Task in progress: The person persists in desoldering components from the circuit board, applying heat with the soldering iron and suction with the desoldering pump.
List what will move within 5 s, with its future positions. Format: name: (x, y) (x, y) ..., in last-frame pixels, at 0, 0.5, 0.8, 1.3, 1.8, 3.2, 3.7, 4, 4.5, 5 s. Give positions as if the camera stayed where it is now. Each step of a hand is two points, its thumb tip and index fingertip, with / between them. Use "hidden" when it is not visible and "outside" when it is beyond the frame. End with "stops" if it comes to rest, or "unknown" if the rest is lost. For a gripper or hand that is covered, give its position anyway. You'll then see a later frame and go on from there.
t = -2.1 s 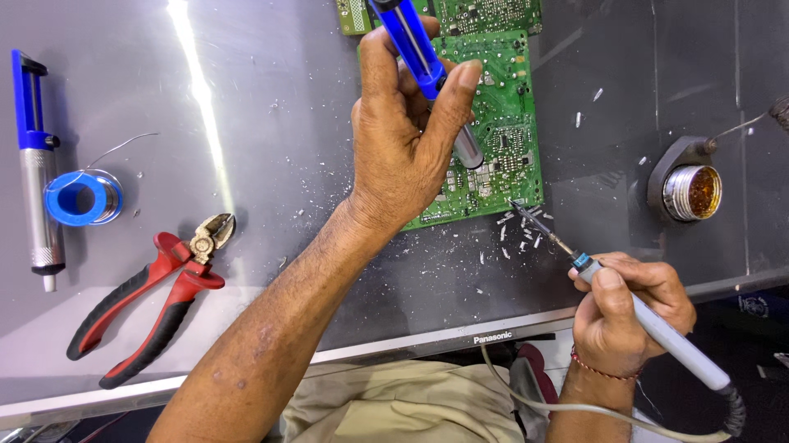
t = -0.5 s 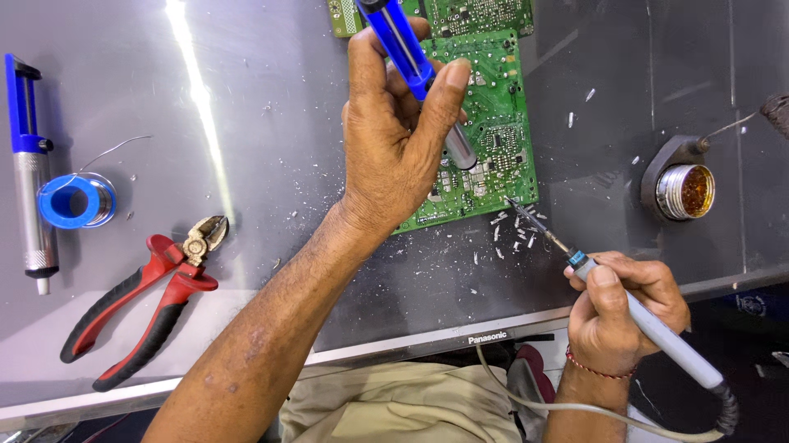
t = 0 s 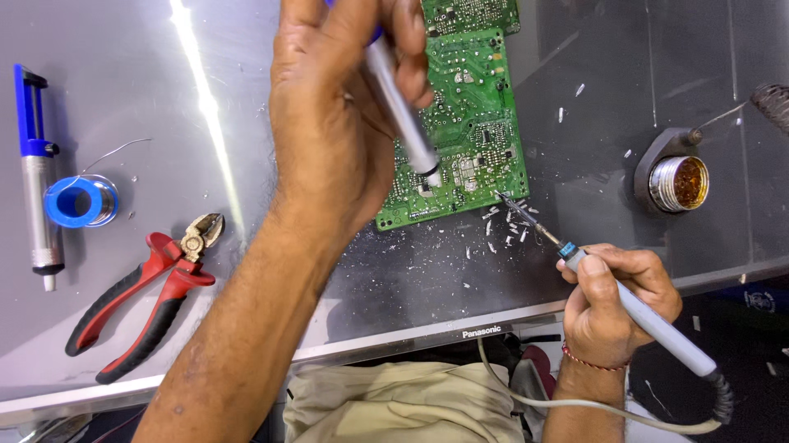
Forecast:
blue and silver desoldering pump: (374, 52) (442, 79) (468, 65) (470, 97) (484, 112) (433, 89) (454, 95) (432, 81) (388, 108) (448, 90)
left hand: outside (422, 5)/(458, 76) (484, 14)/(482, 14) (513, 102)/(485, 60) (526, 120)/(498, 76) (462, 67)/(438, 43) (504, 96)/(466, 55) (467, 62)/(441, 40) (343, 23)/(411, 131) (482, 86)/(465, 58)

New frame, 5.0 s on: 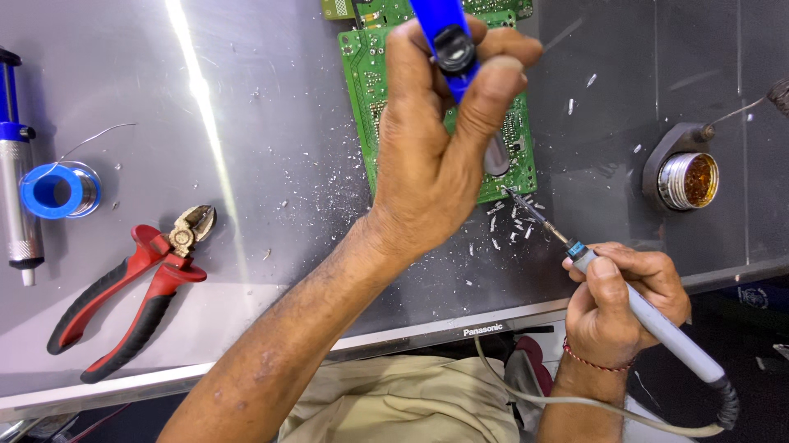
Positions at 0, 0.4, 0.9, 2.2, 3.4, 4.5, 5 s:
blue and silver desoldering pump: (462, 76) (475, 90) (483, 100) (409, 86) stops
gray-handled soldering iron: (616, 285) (617, 287) (616, 288) (600, 279) stops
left hand: (503, 73)/(481, 41) (523, 98)/(491, 57) (529, 108)/(496, 65) (451, 91)/(417, 58) (455, 97)/(420, 61) stops
right hand: (600, 262)/(610, 262) (597, 263)/(607, 262) (597, 262)/(607, 262) (580, 256)/(592, 253) stops

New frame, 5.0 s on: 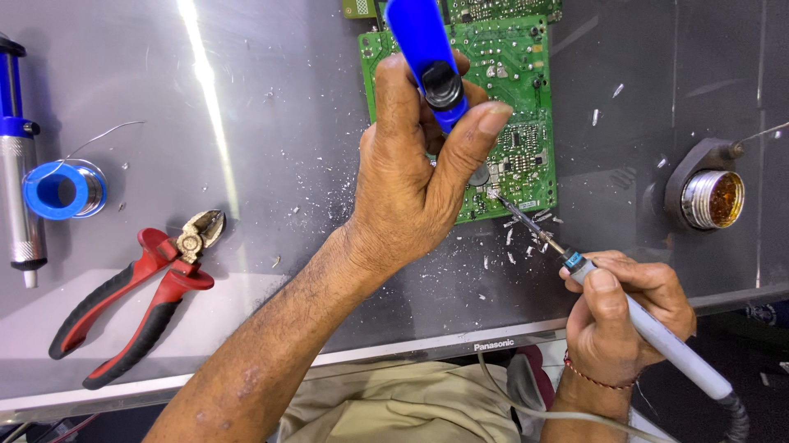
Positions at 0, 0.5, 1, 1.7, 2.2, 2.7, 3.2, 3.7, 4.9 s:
gray-handled soldering iron: (615, 298) (615, 297) (613, 297) (613, 297) (615, 297) outside outside outside (617, 297)
left hand: (494, 115)/(456, 77) (496, 119)/(459, 76) (495, 118)/(458, 78) (493, 118)/(459, 80) (493, 118)/(460, 78) (492, 127)/(456, 87) (492, 124)/(455, 83) (486, 125)/(457, 94) (497, 125)/(460, 72)
right hand: (598, 277)/(607, 273) (595, 274)/(602, 277) (594, 276)/(604, 274) (596, 273)/(605, 274) (599, 274)/(605, 277) outside outside outside (598, 275)/(610, 276)

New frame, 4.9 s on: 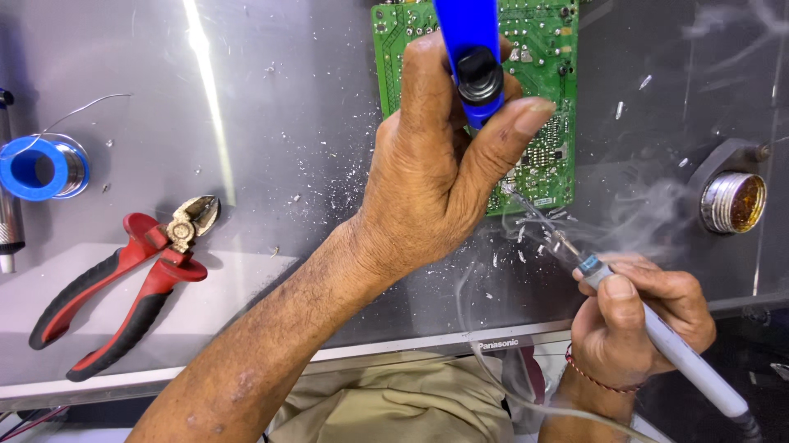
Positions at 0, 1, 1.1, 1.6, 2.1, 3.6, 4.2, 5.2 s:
left hand: (531, 117)/(490, 54) (532, 120)/(491, 63) (533, 119)/(488, 70) (532, 120)/(485, 68) (533, 114)/(497, 62) (529, 113)/(487, 54) (527, 115)/(490, 62) (528, 120)/(488, 68)

